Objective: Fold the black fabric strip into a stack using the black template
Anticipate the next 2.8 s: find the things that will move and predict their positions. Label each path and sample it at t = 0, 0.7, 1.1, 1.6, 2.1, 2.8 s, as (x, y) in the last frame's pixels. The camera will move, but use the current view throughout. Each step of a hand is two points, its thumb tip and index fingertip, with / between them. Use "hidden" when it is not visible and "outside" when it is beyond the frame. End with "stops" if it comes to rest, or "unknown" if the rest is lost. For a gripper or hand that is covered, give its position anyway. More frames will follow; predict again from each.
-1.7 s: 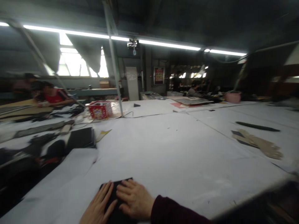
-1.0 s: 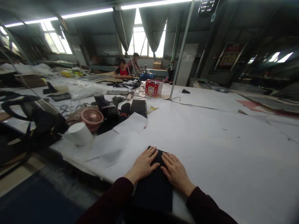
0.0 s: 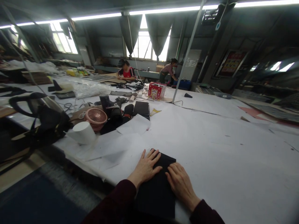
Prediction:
folded black fabric stack: (157, 187) (157, 187) (157, 187) (157, 187) (162, 178) (159, 171)
right hand: (169, 172)/(166, 169) (167, 167)/(164, 161) (167, 170)/(164, 165) (174, 178)/(183, 164) (171, 166)/(176, 153) (164, 163)/(167, 157)

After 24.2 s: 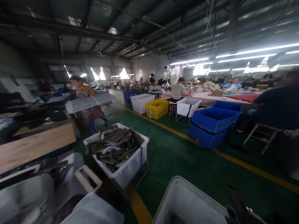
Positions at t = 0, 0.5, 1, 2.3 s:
bundle of olive-green bags: hidden hidden (112, 115) (114, 133)

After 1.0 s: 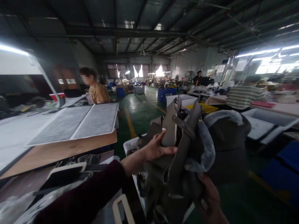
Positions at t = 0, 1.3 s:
bundle of olive-green bags: (192, 156) (162, 156)
left hand: (175, 150)/(165, 129) (147, 138)/(148, 134)
right hand: (198, 173)/(193, 170) (174, 165)/(171, 167)

